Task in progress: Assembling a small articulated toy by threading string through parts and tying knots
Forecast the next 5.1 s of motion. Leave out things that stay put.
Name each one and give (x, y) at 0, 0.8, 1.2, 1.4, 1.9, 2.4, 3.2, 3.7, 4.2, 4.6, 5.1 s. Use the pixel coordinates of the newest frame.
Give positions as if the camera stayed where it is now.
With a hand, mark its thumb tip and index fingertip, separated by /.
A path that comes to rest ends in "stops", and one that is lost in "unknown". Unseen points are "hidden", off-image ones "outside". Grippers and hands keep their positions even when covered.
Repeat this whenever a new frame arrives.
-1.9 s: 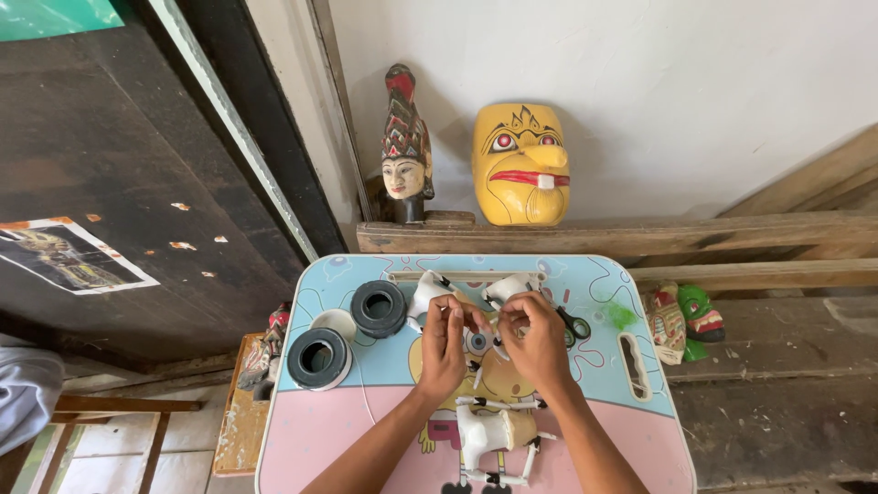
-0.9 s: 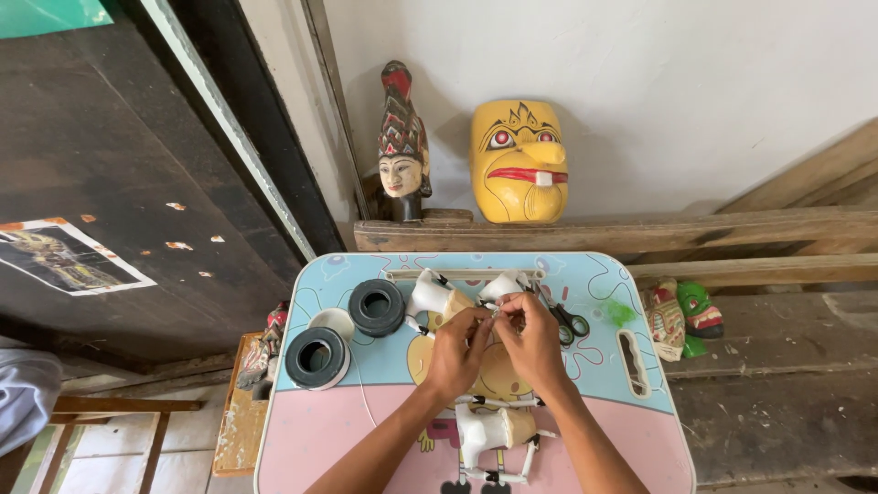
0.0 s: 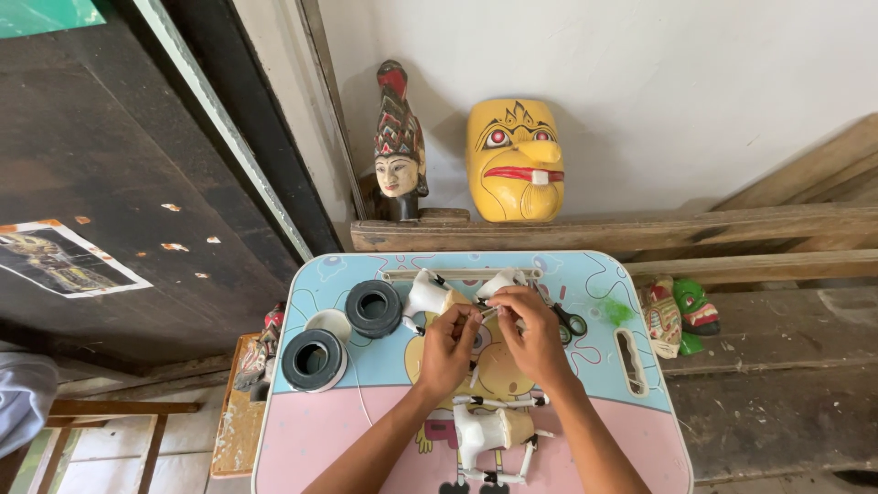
left hand: (477, 317)/(483, 322) (473, 315)/(481, 328) (472, 319)/(481, 335) (479, 320)/(481, 336) (478, 323)/(480, 340) (480, 324)/(481, 341) (473, 321)/(478, 322) (484, 327)/(481, 322) (483, 332)/(483, 341) (489, 333)/(481, 320) (483, 330)/(483, 343)

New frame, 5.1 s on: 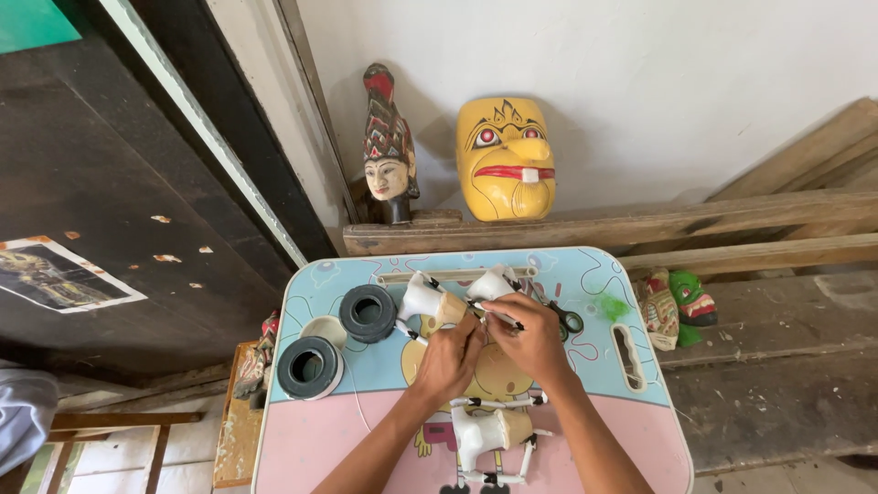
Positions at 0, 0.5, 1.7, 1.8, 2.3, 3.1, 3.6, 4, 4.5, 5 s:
black-handled scissors: (567, 318) (567, 318) (567, 318) (567, 318) (548, 309) (529, 293) (491, 340) (486, 340) (482, 335) (482, 331)
left hand: (480, 330)/(480, 343) (474, 320)/(474, 323) (470, 311)/(473, 317) (475, 313)/(478, 319) (475, 311)/(474, 313) (465, 311)/(471, 311) (458, 303)/(463, 301) (449, 306)/(457, 312) (461, 306)/(461, 320) (468, 309)/(466, 322)
right hand: (491, 312)/(479, 303) (497, 315)/(490, 307) (492, 310)/(487, 308) (497, 310)/(489, 308) (555, 331)/(547, 302) (536, 316)/(544, 269) (487, 366)/(485, 359) (478, 360)/(475, 351) (475, 359)/(475, 345) (473, 351)/(472, 340)

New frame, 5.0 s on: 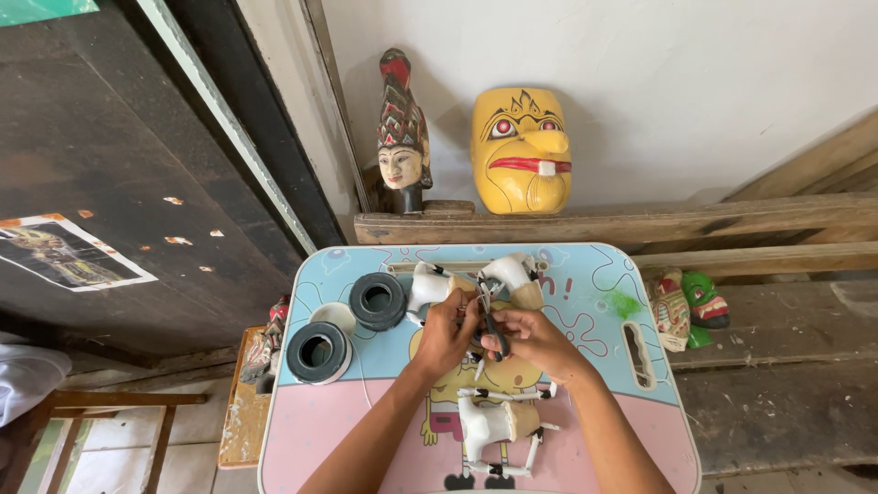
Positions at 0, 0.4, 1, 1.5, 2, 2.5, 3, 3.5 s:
black-handled scissors: (491, 322) (490, 322) (492, 321) (491, 320) (510, 310) (536, 285) (524, 309) (536, 302)
left hand: (477, 300)/(474, 314) (478, 305)/(467, 318) (481, 311)/(466, 323) (481, 311)/(467, 323) (475, 302)/(463, 318) (473, 305)/(466, 322) (464, 320)/(473, 329) (475, 315)/(479, 324)
right hand: (480, 343)/(480, 332) (480, 342)/(478, 330) (480, 343)/(477, 333) (483, 341)/(476, 332) (495, 328)/(491, 313) (516, 298)/(528, 276) (490, 325)/(504, 306) (514, 304)/(526, 294)

